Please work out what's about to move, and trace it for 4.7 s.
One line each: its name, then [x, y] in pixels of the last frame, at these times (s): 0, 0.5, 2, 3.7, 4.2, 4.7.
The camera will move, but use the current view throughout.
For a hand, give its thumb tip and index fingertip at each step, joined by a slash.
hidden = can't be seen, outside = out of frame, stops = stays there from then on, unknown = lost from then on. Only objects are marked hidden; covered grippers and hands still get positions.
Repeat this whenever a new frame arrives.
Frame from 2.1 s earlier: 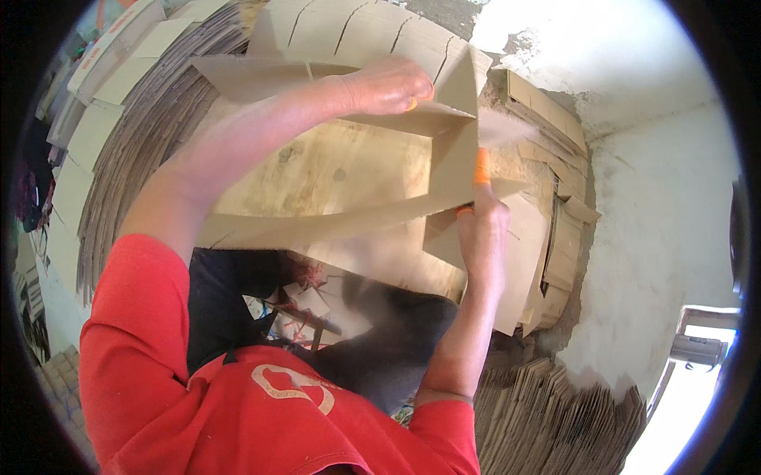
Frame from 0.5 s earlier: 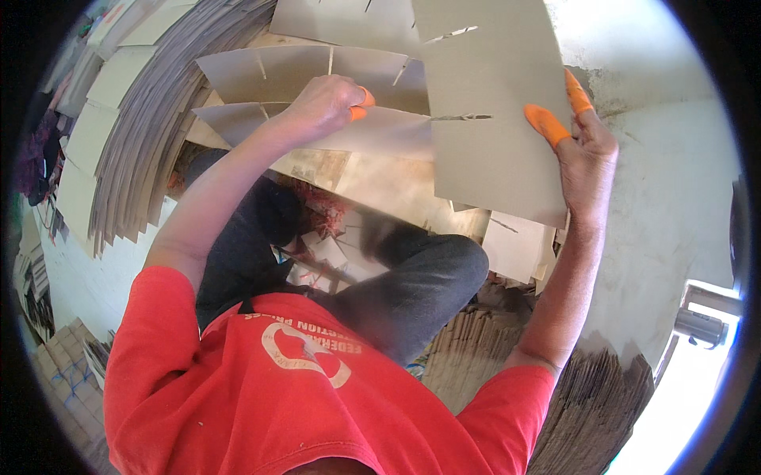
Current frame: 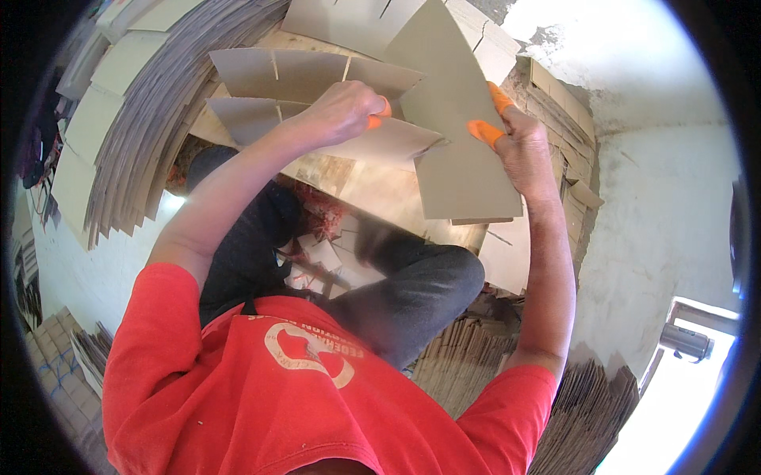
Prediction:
cardboard divider grid: [321, 101] [330, 103] [390, 128] [287, 104] [282, 107] [373, 120]
short slotted cardboard sheet: [458, 125] [447, 124] [428, 146] [446, 205] [443, 203] [442, 152]
short slotted cardboard sheet: [505, 255] [505, 255] [507, 229] [408, 94] [365, 122] [384, 140]
left hand: [375, 119]/[380, 115] [372, 115]/[378, 107] [310, 54]/[328, 40] [348, 117]/[354, 112] [351, 119]/[355, 113] [345, 126]/[370, 91]
right hand: [480, 125]/[489, 89] [477, 117]/[472, 81] [514, 262]/[527, 260] [478, 86]/[483, 89] [399, 109]/[401, 97] [556, 184]/[572, 175]

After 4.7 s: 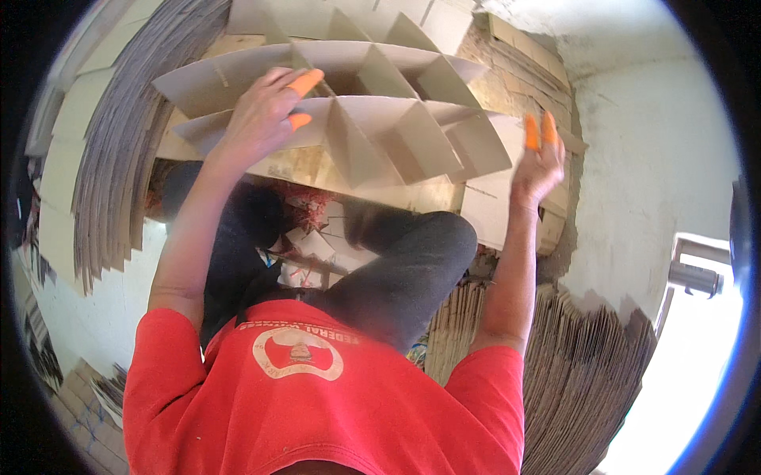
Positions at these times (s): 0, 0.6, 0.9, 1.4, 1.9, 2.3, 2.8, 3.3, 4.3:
cardboard divider grid: [327, 101] [370, 105] [371, 105] [291, 105] [161, 151] [161, 151] [161, 151] [150, 151] [232, 121]
short slotted cardboard sheet: [407, 119] [422, 123] [425, 127] [398, 123] [365, 178] [365, 178] [365, 178] [365, 178] [339, 134]
short slotted cardboard sheet: [339, 119] [343, 115] [348, 119] [326, 122] [247, 204] [247, 204] [247, 204] [247, 204] [289, 162]
short slotted cardboard sheet: [493, 190] [494, 182] [526, 179] [545, 60] [302, 38] [317, 12] [255, 50] [247, 93] [266, 132]
short slotted cardboard sheet: hidden hidden hidden hidden [221, 149] [130, 197] [158, 173] [156, 167] [487, 4]
left hand: [303, 113]/[321, 72] [288, 104]/[294, 63] [289, 103]/[297, 65] [238, 110]/[231, 72] [183, 88]/[215, 76] [121, 185]/[131, 170] [162, 165]/[184, 149] [164, 162]/[193, 140] [244, 128]/[254, 50]
right hand: [535, 132]/[550, 121] [505, 221]/[519, 223] [538, 223]/[546, 229] [606, 127]/[610, 122] [420, 54]/[417, 51] [420, 18]/outside [321, 31]/outside [276, 85]/[305, 77] [502, 151]/[570, 122]

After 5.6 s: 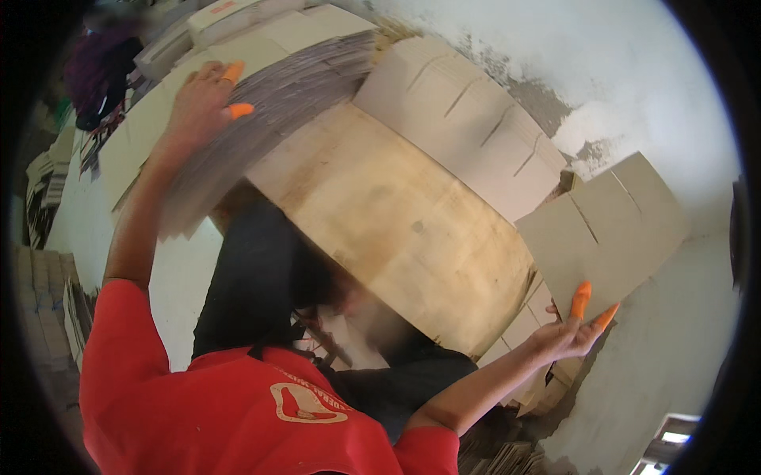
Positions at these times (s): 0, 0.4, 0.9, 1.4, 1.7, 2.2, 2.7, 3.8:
short slotted cardboard sheet: [601, 232] [590, 209] [575, 218] [572, 211] [539, 204] [529, 209] [540, 208] [549, 218]
long slotted cardboard strip: [458, 125] [458, 125] [468, 146] [463, 143] [459, 145] [439, 180] [457, 219] [452, 233]
long slotted cardboard strip: hidden hidden hidden hidden [480, 117] [480, 117] [470, 146] [462, 137]
left hand: [241, 99]/[241, 66] [463, 142]/[475, 121] [503, 128]/[514, 120] [487, 166]/[487, 167] [491, 194]/[492, 193] [478, 231]/[478, 228] [503, 135]/[509, 125] [499, 154]/[501, 153]
right hand: [581, 301]/[613, 296] [565, 272]/[599, 270] [553, 272]/[587, 270] [543, 277]/[573, 270] [522, 271]/[547, 252] [511, 267]/[545, 246] [517, 264]/[541, 255] [520, 282]/[548, 272]

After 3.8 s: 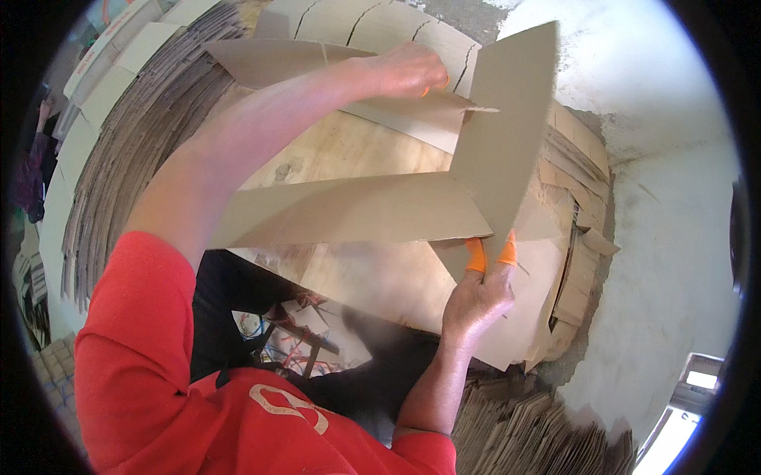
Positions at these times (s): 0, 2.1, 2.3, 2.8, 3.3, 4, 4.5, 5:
short slotted cardboard sheet: [499, 148] [455, 210] [443, 218] [445, 233] [443, 236] [455, 287] [455, 287] [460, 241]
long slotted cardboard strip: [351, 210] [331, 255] [317, 240] [328, 241] [317, 241] [273, 237] [273, 237] [326, 244]
long slotted cardboard strip: [351, 77] [322, 173] [323, 174] [345, 181] [329, 189] [324, 236] [324, 236] [294, 194]
short slotted cardboard sheet: [529, 291] [529, 291] [529, 291] [529, 291] [511, 279] [509, 283] [530, 295] [607, 279]
left hand: [417, 82]/[417, 79] [385, 152]/[386, 138] [371, 157]/[384, 138] [255, 154]/[269, 105] [257, 232]/[272, 200] [497, 255]/[499, 246] [395, 257]/[422, 222] [323, 240]/[333, 212]
right hand: [477, 244]/[513, 224] [470, 298]/[469, 278] [467, 287]/[467, 263] [528, 313]/[555, 314] [505, 325]/[525, 327] [498, 327]/[518, 335] [541, 346]/[540, 346] [608, 377]/[630, 360]

